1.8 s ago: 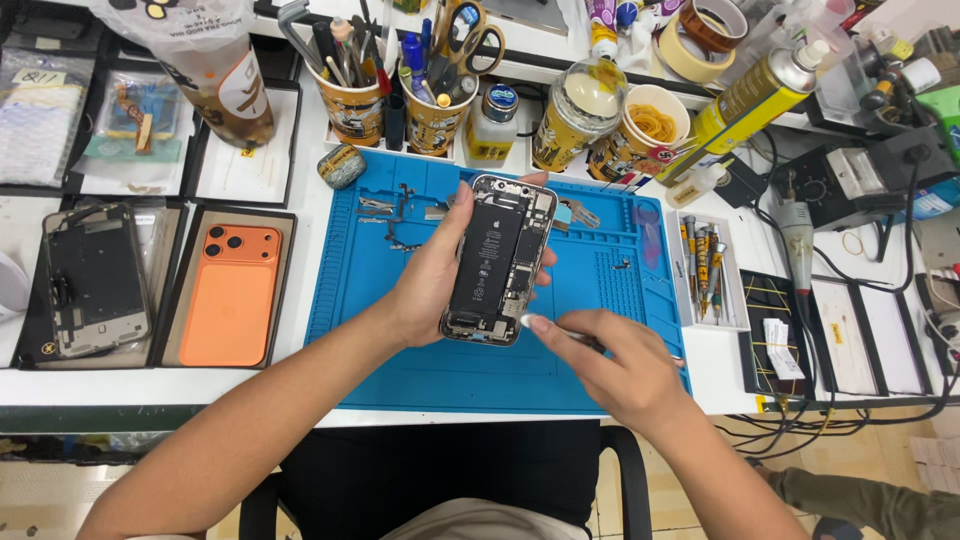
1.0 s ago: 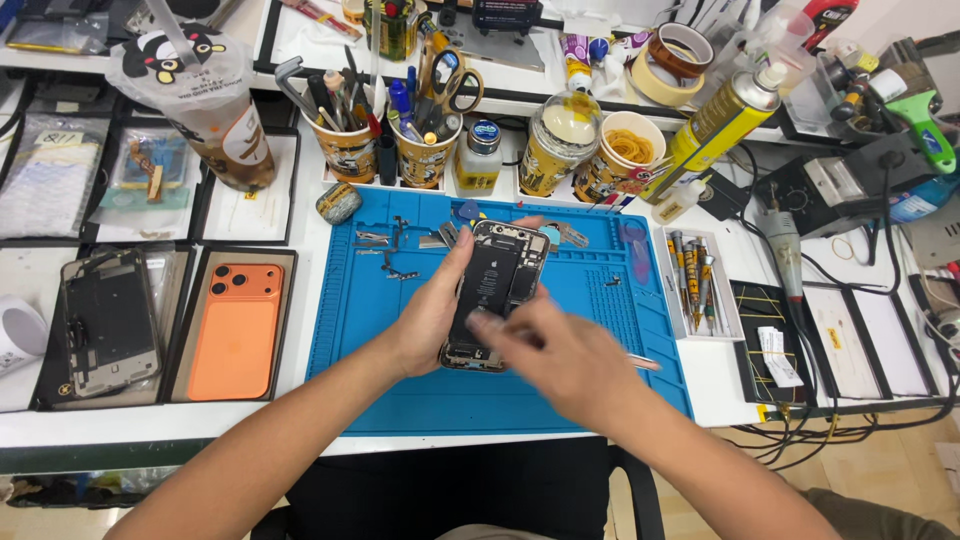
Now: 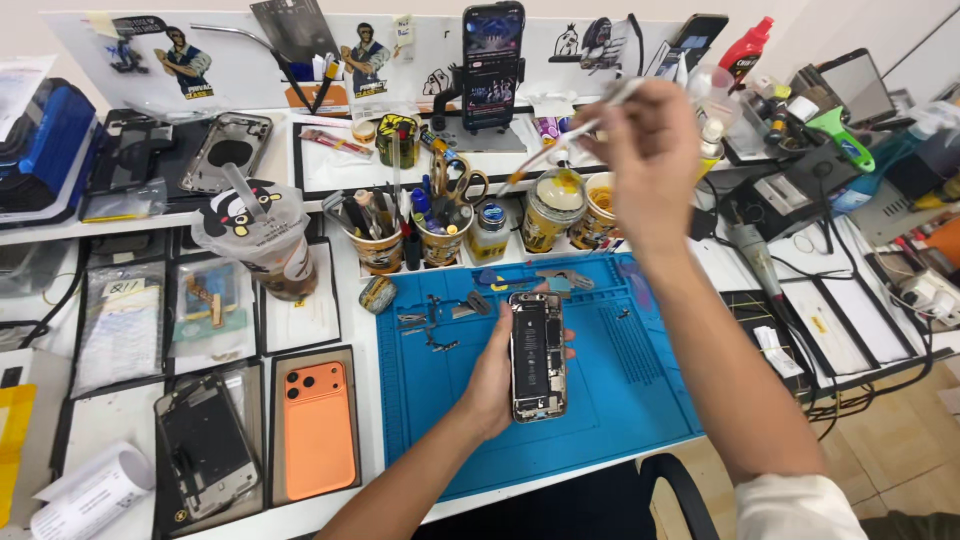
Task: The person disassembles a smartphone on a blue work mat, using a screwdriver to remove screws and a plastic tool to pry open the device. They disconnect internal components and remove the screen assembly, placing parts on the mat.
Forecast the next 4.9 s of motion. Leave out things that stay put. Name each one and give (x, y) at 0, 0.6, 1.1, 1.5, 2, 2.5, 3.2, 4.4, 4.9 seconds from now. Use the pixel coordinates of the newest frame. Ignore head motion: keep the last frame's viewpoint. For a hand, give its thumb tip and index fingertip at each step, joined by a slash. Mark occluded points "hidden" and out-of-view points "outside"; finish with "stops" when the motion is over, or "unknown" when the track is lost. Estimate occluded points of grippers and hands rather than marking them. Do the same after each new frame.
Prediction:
opened smartphone with exposed battery: (537, 355) (524, 343) (528, 389) (535, 397) (539, 399) (539, 399) (539, 399) (537, 410) (536, 409)
small needle-tip squeeze bottle: (659, 236) (659, 236) (659, 236) (659, 236) (659, 236) (659, 236) (659, 236) (588, 509) (554, 506)
left hand: (502, 306)/(545, 286) (489, 305)/(540, 302) (475, 393)/(426, 363) (483, 415)/(464, 393) (526, 430)/(489, 361) (523, 428)/(489, 359) (521, 441)/(485, 361) (532, 453)/(491, 385) (528, 460)/(494, 388)
right hand: (607, 113)/(612, 101) (545, 237)/(559, 196) (565, 430)/(580, 331) (585, 396)/(570, 351) (594, 366)/(600, 359) (565, 378)/(564, 371) (658, 297)/(655, 279) (580, 495)/(555, 493) (548, 492)/(532, 501)

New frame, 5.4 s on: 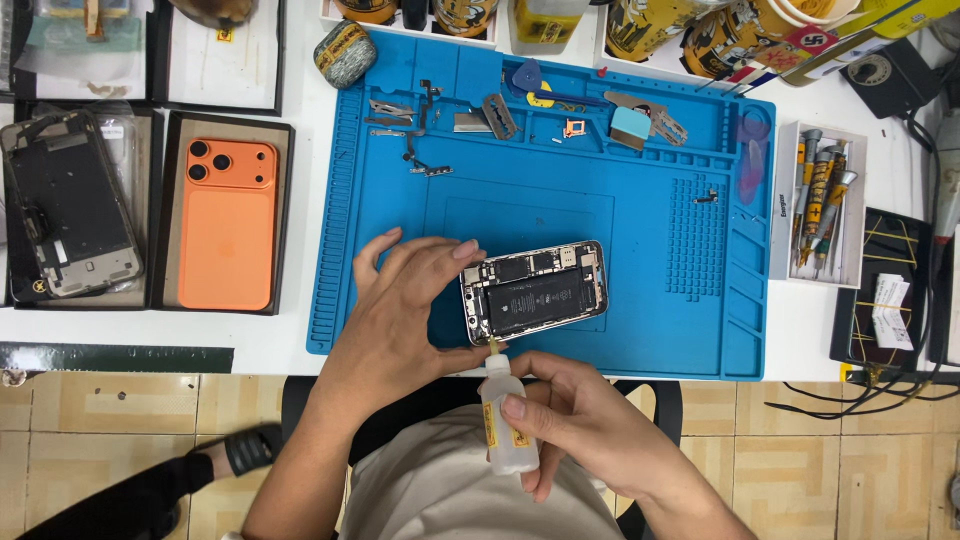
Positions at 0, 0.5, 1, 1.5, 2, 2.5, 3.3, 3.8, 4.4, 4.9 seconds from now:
small needle-tip squeeze bottle: (507, 418) (607, 348) (605, 363) (619, 350) (616, 342) (780, 193) (867, 75) stops
left hand: (497, 350)/(478, 249) (489, 334)/(481, 254) (486, 332)/(475, 246) (490, 328)/(471, 232) (492, 334)/(463, 230) (494, 328)/(474, 221) (480, 333)/(463, 218) (478, 328)/(452, 206) (467, 327)/(451, 205) (477, 327)/(452, 207)
right hand: (505, 402)/(488, 393) (596, 363)/(597, 312) (591, 374)/(578, 333) (598, 358)/(580, 310) (596, 354)/(576, 308) (757, 215)/(799, 181) (940, 207)/outside (857, 245)/(871, 216) (826, 240)/(827, 220) (791, 227)/(802, 220)

